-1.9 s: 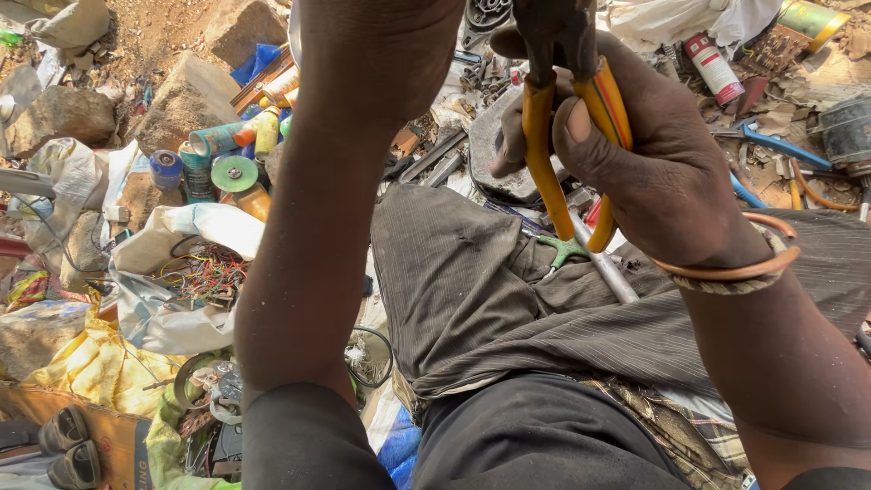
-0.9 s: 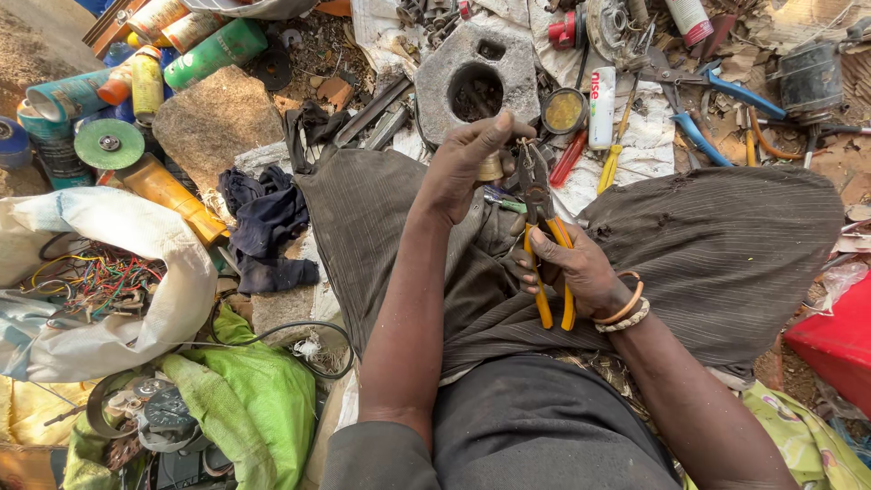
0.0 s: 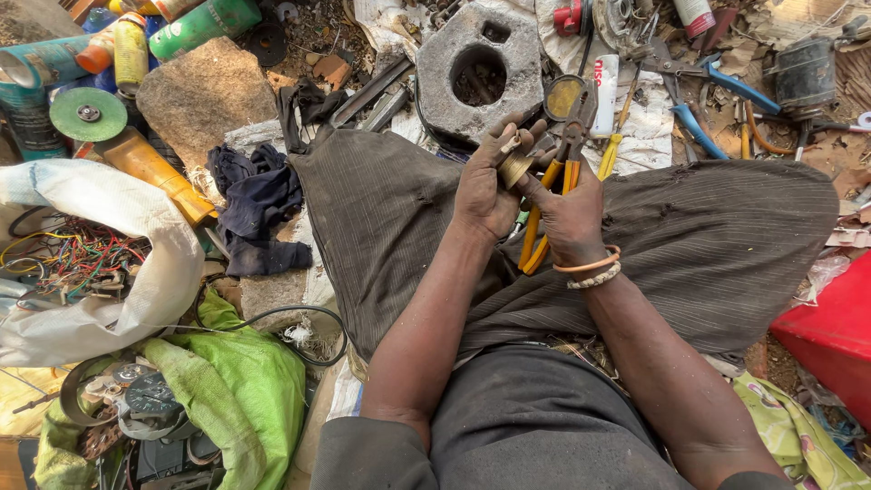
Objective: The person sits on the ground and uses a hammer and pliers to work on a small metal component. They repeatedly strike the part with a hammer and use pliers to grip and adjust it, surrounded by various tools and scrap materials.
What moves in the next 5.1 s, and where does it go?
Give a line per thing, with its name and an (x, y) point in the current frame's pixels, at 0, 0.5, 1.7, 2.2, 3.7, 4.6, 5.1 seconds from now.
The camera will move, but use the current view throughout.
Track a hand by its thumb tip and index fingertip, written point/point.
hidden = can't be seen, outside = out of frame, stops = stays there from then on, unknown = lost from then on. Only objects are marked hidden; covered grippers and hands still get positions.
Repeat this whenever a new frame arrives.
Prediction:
yellow-handled pliers: (561, 174) (509, 126) hidden (691, 148) (643, 150) (657, 106) (589, 152)
small metal component: (512, 142) (393, 133) (638, 136) (650, 135) (491, 104) (544, 104) (544, 96)
brass bell-shaped cap: (514, 169) (444, 113) outside hidden hidden hidden hidden
left hand: (502, 126)/(513, 115) (376, 127)/(384, 123) (629, 133)/(630, 125) (631, 134)/(633, 121) (484, 108)/(488, 103) (534, 105)/(540, 97) (537, 96)/(540, 92)
right hand: (519, 177)/(540, 167) (473, 119)/(490, 109) (645, 163)/(645, 134) (679, 152)/(668, 135) (630, 140)/(663, 135) (631, 136)/(612, 95) (586, 173)/(575, 129)

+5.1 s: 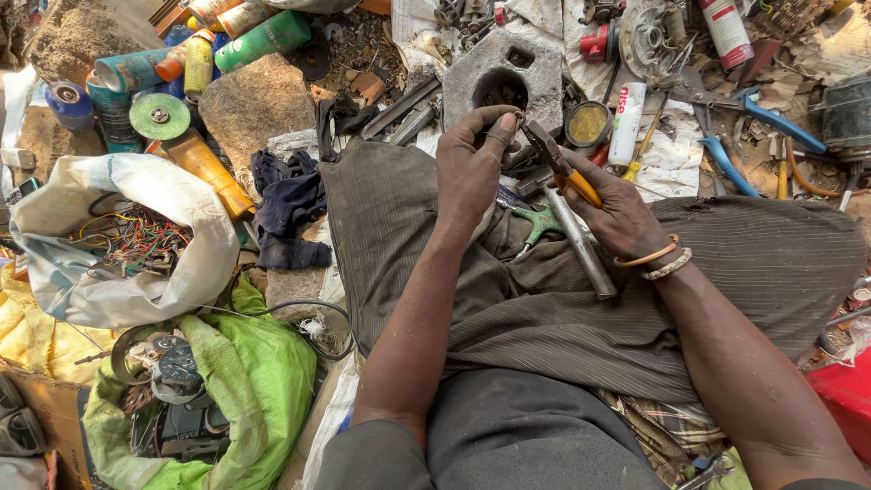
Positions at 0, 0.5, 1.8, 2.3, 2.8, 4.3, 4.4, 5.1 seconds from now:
yellow-handled pliers: (569, 174) (576, 173) (581, 167) (576, 170) (544, 161) (503, 176) (505, 176) (517, 176)
long yellow-handled screwdriver: (645, 142) (645, 142) (645, 142) (645, 142) (645, 142) (668, 143) (672, 142) (671, 133)
small metal component: (520, 118) (522, 125) (521, 134) (528, 132) (490, 104) (557, 121) (562, 120) (587, 120)
left hand: (510, 118)/(518, 114) (513, 126)/(515, 120) (508, 145)/(503, 134) (600, 189)/(586, 169) (588, 172)/(583, 150) (513, 194)/(516, 185) (514, 196)/(518, 188) (524, 192)/(515, 193)
right hand: (565, 194)/(556, 151) (570, 189)/(563, 150) (575, 177)/(591, 152) (580, 183)/(593, 152) (558, 194)/(607, 129) (734, 165)/(730, 142) (740, 166)/(735, 144) (762, 166)/(749, 140)

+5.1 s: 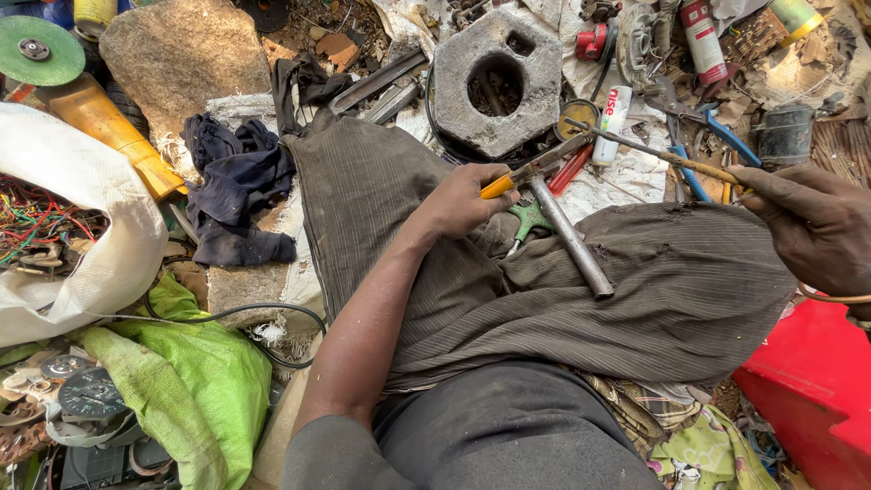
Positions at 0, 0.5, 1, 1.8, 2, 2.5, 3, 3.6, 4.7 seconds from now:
yellow-handled pliers: (509, 180) (511, 184) (391, 129) (396, 131) (399, 139) (416, 136) (498, 202) (515, 203) (521, 212)
long yellow-handled screwdriver: (674, 158) (726, 134) (480, 172) (464, 185) (464, 188) (495, 168) (673, 140) (678, 145) (697, 155)
small metal component: (591, 132) hidden hidden hidden hidden hidden (588, 145) (593, 150) (601, 153)
left hand: (518, 198)/(503, 198) (503, 195)/(495, 183) (421, 131)/(420, 132) (425, 128)/(426, 120) (429, 133)/(428, 125) (447, 136)/(449, 125) (509, 223)/(491, 203) (532, 224)/(520, 190) (542, 230)/(523, 188)
right hand: (744, 199)/(736, 174) (804, 192)/(796, 168) (504, 188)/(500, 182) (491, 192)/(496, 197) (491, 195)/(497, 200) (518, 179)/(517, 181) (615, 150)/(607, 137) (605, 159)/(616, 143) (610, 162)/(633, 153)

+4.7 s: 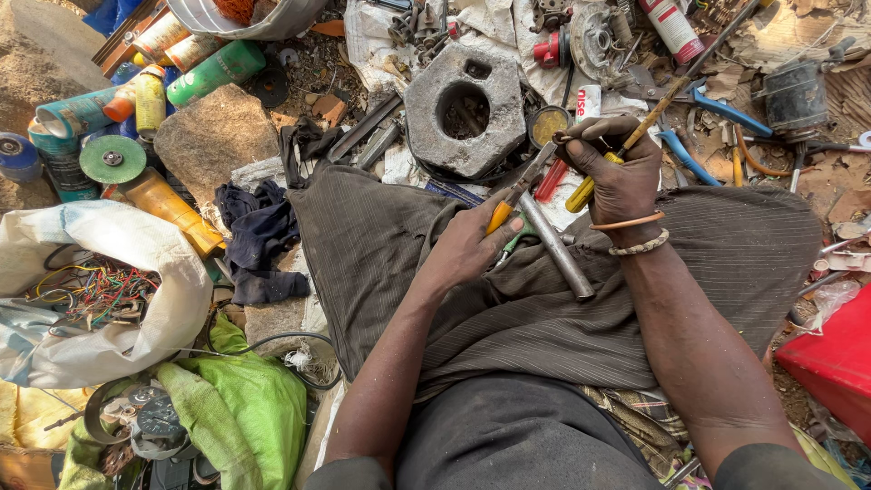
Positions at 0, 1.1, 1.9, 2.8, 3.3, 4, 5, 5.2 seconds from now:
yellow-handled pliers: (505, 208) (504, 205) (439, 190) (421, 181) (458, 175) (490, 244) (431, 160) (428, 159)
long yellow-handled screwdriver: (649, 120) (634, 121) (641, 129) (605, 194) (541, 181) (548, 135) (527, 182) (564, 194)
small metal component: (559, 139) (556, 137) (525, 134) (508, 118) (505, 86) (512, 65) (492, 149) (475, 147)
left hand: (523, 221)/(507, 187) (523, 217)/(506, 183) (443, 191)/(432, 173) (417, 177)/(406, 165) (465, 179)/(447, 176) (501, 259)/(490, 248) (478, 169)/(470, 150) (466, 161)/(464, 146)
right hand: (571, 145)/(589, 132) (568, 148)/(585, 134) (673, 197)/(662, 150) (656, 242)/(640, 219) (554, 247)/(549, 229) (541, 170)/(561, 188) (535, 238)/(535, 225) (567, 218)/(576, 210)

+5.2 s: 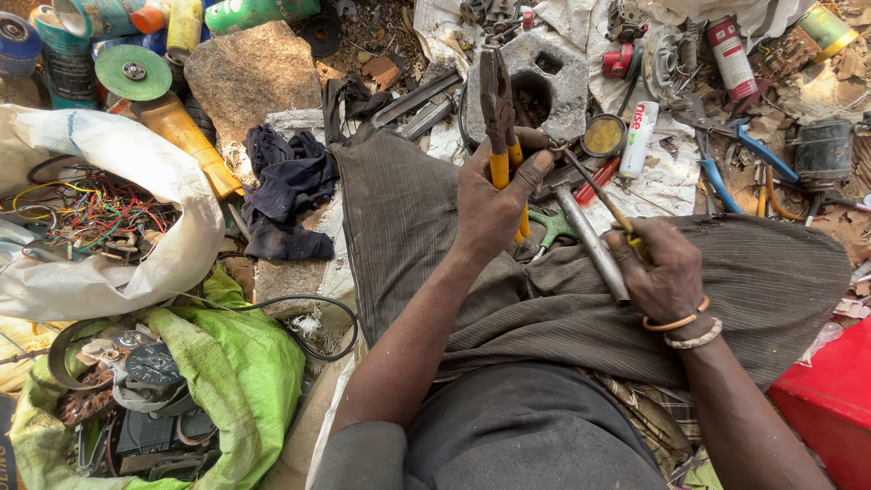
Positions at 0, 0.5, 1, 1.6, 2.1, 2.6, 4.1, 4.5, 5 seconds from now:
yellow-handled pliers: (505, 150) (525, 172) (539, 184) (558, 224) (557, 210) (554, 186) (617, 189) (618, 197) (536, 196)
long yellow-handled screwdriver: (612, 211) (654, 153) (640, 136) (690, 142) (690, 149) (655, 147) (667, 179) (645, 202) (680, 145)
small metal component: (558, 147) (569, 166) (579, 181) (623, 163) (620, 172) (593, 185) hidden hidden (614, 161)
left hand: (547, 159)/(543, 144) (544, 158)/(556, 153) (565, 185)/(563, 181) (581, 234)/(568, 211) (589, 218)/(576, 202) (591, 194)/(575, 179) (625, 198)/(629, 165) (611, 195)/(634, 171) (537, 200)/(541, 168)
right hand: (613, 235)/(621, 229) (620, 191)/(624, 175) (595, 181)/(595, 172) (625, 173)/(637, 158) (631, 181)/(630, 167) (597, 201)/(606, 183) (626, 199)/(619, 189) (620, 197)/(620, 190) (635, 166)/(634, 153)

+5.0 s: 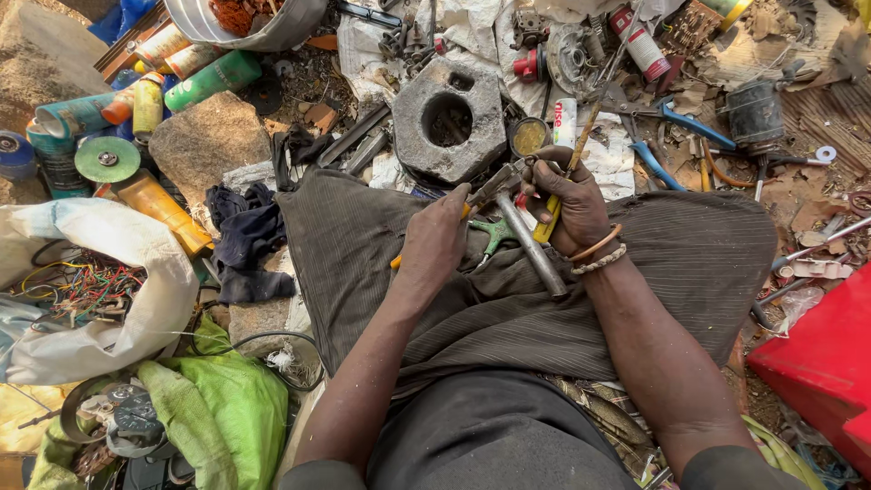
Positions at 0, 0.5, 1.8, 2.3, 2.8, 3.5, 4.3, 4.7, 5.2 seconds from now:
yellow-handled pliers: (465, 207) (477, 208) (462, 201) (447, 212) (439, 209) (396, 182) (398, 179) (396, 173) (402, 181)
long yellow-handled screwdriver: (582, 139) (578, 139) (581, 143) (555, 153) (541, 163) (515, 203) (476, 190) (443, 183) (480, 170)
small metal component: (527, 163) (533, 156) (539, 162) (516, 178) (509, 178) (451, 132) (440, 119) (428, 105) (444, 122)
left hand: (466, 211)/(465, 181) (492, 215)/(472, 201) (446, 201)/(450, 184) (442, 215)/(442, 187) (439, 210)/(429, 198) (395, 183)/(387, 182) (392, 190)/(389, 173) (393, 184)/(386, 165) (395, 186)/(393, 175)
right hand: (546, 165)/(544, 153) (547, 162)/(543, 153) (552, 161)/(547, 157) (529, 179)/(523, 173) (517, 187)/(516, 177) (541, 252)/(544, 220) (494, 224)/(494, 208) (453, 214)/(440, 223) (494, 219)/(501, 202)

